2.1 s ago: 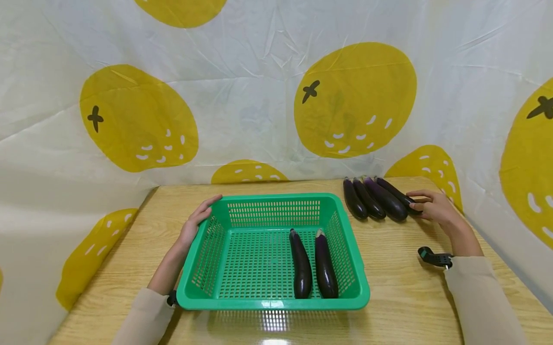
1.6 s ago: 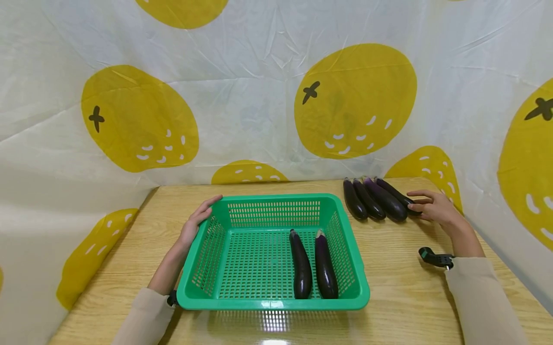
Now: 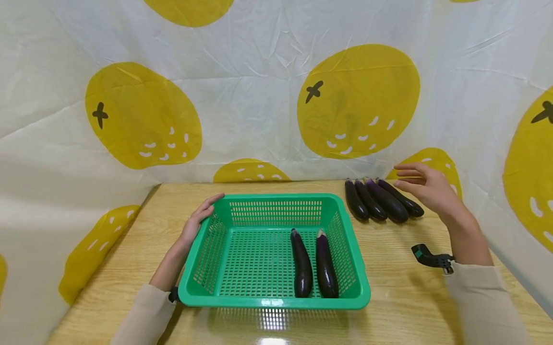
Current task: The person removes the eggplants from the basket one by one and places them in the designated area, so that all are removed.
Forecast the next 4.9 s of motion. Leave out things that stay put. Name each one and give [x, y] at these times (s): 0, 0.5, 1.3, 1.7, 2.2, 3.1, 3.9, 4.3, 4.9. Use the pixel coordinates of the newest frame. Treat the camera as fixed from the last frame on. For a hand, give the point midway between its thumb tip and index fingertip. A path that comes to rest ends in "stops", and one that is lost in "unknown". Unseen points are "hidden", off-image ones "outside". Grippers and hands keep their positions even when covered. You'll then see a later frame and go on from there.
dark purple eggplant: [302, 264] [302, 264] [302, 264] [302, 264] [302, 264] [302, 264] [301, 263] [300, 253] [294, 230]
right hand: [401, 175] [377, 176] [319, 202] [304, 216] [293, 242] [293, 256] [293, 255] [294, 243] [294, 220]

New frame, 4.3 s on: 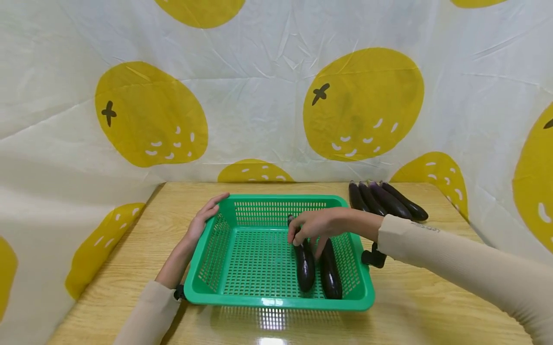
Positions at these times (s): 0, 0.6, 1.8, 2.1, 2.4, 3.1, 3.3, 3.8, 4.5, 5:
dark purple eggplant: [303, 254] [299, 230] [316, 208] [323, 206] [328, 205] [339, 199] [342, 198] [348, 192] [353, 184] [355, 182]
right hand: [298, 243] [298, 220] [321, 200] [327, 198] [331, 199] [343, 192] [345, 191] [353, 187] [361, 178] [361, 182]

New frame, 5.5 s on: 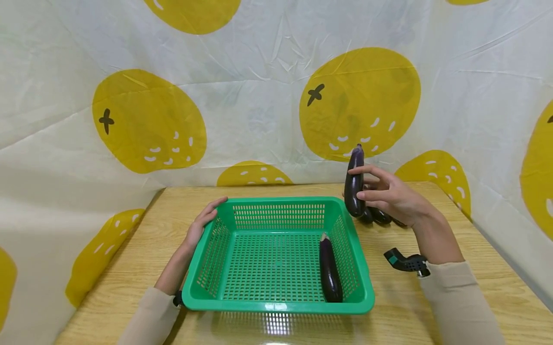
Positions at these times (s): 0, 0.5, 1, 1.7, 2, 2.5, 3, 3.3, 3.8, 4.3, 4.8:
dark purple eggplant: [354, 181] [364, 178] [387, 181] [408, 183] [413, 182] [418, 183] [420, 185] [421, 185] [421, 185] [424, 185] [428, 186]
right hand: [362, 183] [371, 182] [393, 187] [414, 186] [417, 185] [422, 186] [425, 190] [425, 190] [426, 189] [428, 189] [431, 191]

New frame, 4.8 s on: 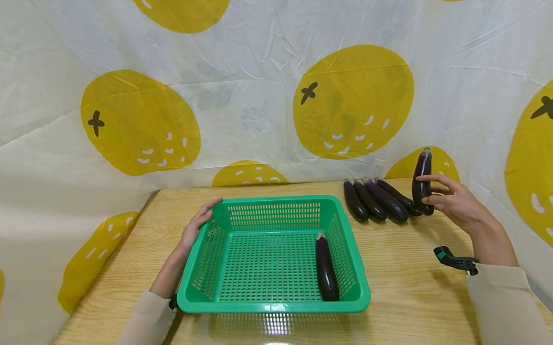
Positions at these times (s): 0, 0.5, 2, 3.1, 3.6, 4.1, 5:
dark purple eggplant: [422, 182] [427, 187] [416, 198] stops
right hand: [424, 187] [432, 188] [434, 201] [429, 200] [433, 201] stops

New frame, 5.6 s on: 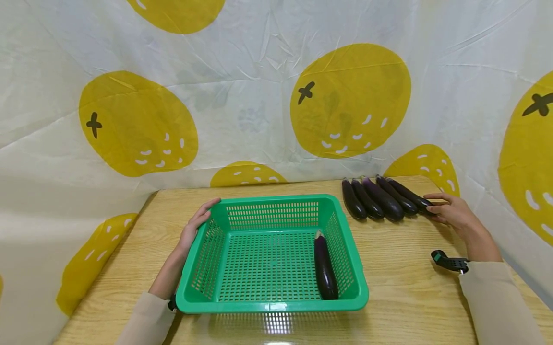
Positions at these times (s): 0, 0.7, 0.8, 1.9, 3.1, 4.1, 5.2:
right hand: [430, 201] [431, 203] [431, 203] [435, 194] [375, 183] [338, 213] [313, 254]

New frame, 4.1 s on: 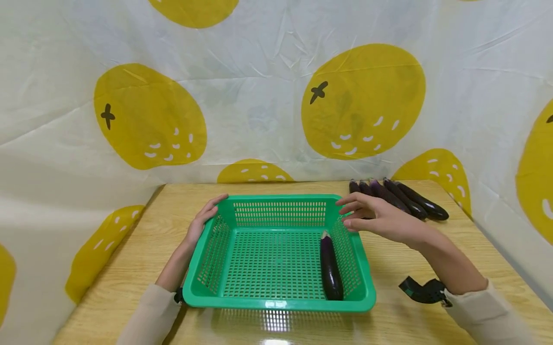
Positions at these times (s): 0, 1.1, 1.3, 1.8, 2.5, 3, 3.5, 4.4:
dark purple eggplant with pale stem: [330, 267] [330, 267] [329, 268] [318, 271] [306, 264] [299, 262] [300, 264] [298, 256]
right hand: [347, 214] [321, 255] [320, 259] [312, 265] [293, 257] [286, 260] [292, 263] [297, 249]

